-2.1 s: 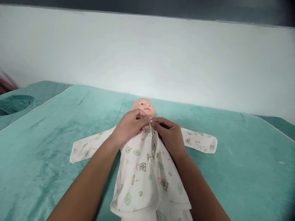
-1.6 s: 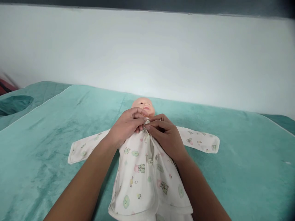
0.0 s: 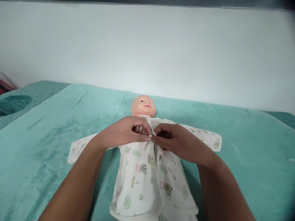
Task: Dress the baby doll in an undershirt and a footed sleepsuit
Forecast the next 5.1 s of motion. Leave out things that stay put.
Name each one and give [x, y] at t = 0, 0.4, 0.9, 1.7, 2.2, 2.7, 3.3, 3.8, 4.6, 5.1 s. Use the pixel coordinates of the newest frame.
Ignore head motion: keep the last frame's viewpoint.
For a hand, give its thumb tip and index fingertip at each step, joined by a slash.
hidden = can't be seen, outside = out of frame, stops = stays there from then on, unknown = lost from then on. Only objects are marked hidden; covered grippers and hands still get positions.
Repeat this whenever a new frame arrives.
left hand: [153, 137]/[151, 138] [153, 132]/[151, 136] [153, 132]/[152, 133] [154, 132]/[152, 132] [155, 137]/[152, 132] [152, 135]/[151, 131] [151, 146]/[149, 149] [155, 167]/[153, 164] [159, 166]/[155, 165] [153, 169]/[150, 175]
right hand: [153, 138]/[159, 145] [154, 133]/[156, 140] [157, 135]/[158, 140] [155, 138]/[157, 136] [151, 139]/[157, 135] [155, 134]/[158, 134] [147, 165]/[164, 161] [156, 165]/[168, 166] [160, 163]/[166, 167] [158, 164]/[162, 170]

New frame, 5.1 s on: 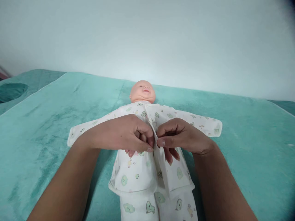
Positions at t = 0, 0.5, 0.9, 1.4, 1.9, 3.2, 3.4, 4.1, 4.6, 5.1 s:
white printed button-up baby shirt: [149, 145] [150, 145] [154, 149] [153, 149] [153, 149] stops
left hand: [152, 149]/[148, 154] [157, 145]/[153, 143] [159, 144]/[155, 140] [159, 146]/[152, 140] [160, 146]/[149, 136] [161, 148]/[152, 138] [150, 151]/[153, 139] [142, 149]/[152, 141] [149, 146]/[150, 142] [150, 147]/[152, 143]
right hand: [156, 144]/[161, 150] [158, 143]/[158, 147] [159, 142]/[159, 151] [157, 156]/[159, 145] [154, 155]/[154, 145] [154, 150]/[154, 143] [155, 149]/[155, 141] [156, 146]/[155, 140] [159, 129]/[162, 131] [158, 129]/[161, 130]

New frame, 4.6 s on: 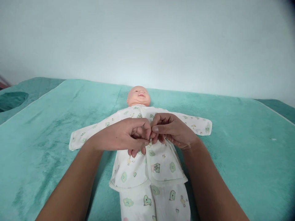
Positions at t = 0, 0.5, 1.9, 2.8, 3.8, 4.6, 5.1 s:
left hand: [144, 144]/[145, 141] [145, 145]/[146, 142] [151, 142]/[147, 141] [144, 114]/[144, 124] [142, 114]/[144, 115] [132, 108]/[132, 102] [134, 111]/[129, 107]
right hand: [152, 129]/[155, 131] [151, 129]/[154, 130] [156, 128]/[161, 129] [174, 109]/[163, 110] [191, 105]/[162, 98] [202, 99]/[171, 86] [199, 98]/[172, 89]

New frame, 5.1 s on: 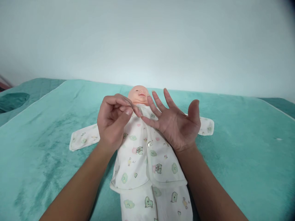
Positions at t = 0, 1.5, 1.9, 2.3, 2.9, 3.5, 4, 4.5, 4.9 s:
left hand: [134, 111]/[129, 107] [135, 115]/[134, 114] [136, 114]/[134, 113] [135, 114]/[133, 113] [135, 112]/[132, 114] [134, 113]/[133, 115] [133, 112]/[133, 114] [134, 117]/[136, 120] [134, 117]/[135, 120]
right hand: [201, 97]/[173, 87] [195, 97]/[174, 85] [194, 98]/[174, 88] [192, 97]/[172, 86] [191, 97]/[171, 89] [195, 98]/[171, 88] [190, 99]/[172, 90] [192, 97]/[172, 89] [193, 97]/[168, 93]

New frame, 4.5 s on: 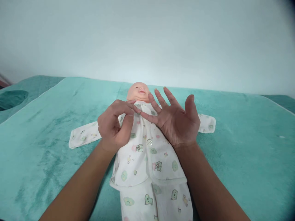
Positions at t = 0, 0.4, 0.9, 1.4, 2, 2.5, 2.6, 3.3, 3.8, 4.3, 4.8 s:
left hand: [133, 114]/[136, 117] [133, 114]/[135, 117] [132, 111]/[133, 114] [133, 112]/[134, 115] [133, 115]/[136, 117] [133, 114]/[136, 116] [133, 113]/[136, 115] [131, 115]/[133, 117] [129, 110]/[132, 112] [130, 111]/[130, 113] [131, 114]/[133, 115]
right hand: [194, 93]/[173, 85] [195, 93]/[169, 90] [198, 94]/[171, 87] [192, 93]/[169, 85] [199, 94]/[172, 86] [182, 100]/[169, 85] [181, 99]/[169, 86] [190, 93]/[168, 92] [190, 95]/[171, 88] [183, 96]/[167, 88] [189, 94]/[171, 88]

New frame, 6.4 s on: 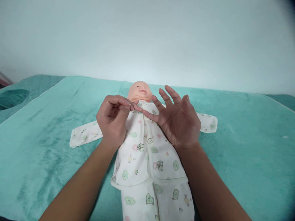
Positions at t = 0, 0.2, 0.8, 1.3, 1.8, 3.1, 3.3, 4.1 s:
left hand: [131, 103]/[129, 107] [133, 105]/[130, 108] [132, 110]/[135, 113] [132, 106]/[131, 110] [133, 106]/[131, 108] [142, 107]/[143, 107] [142, 106]/[143, 108] [144, 116]/[143, 120]
right hand: [188, 93]/[174, 88] [191, 92]/[174, 88] [195, 92]/[171, 88] [190, 93]/[172, 87] [188, 95]/[171, 86] [158, 113]/[167, 87] [159, 111]/[168, 87] [156, 111]/[163, 92]

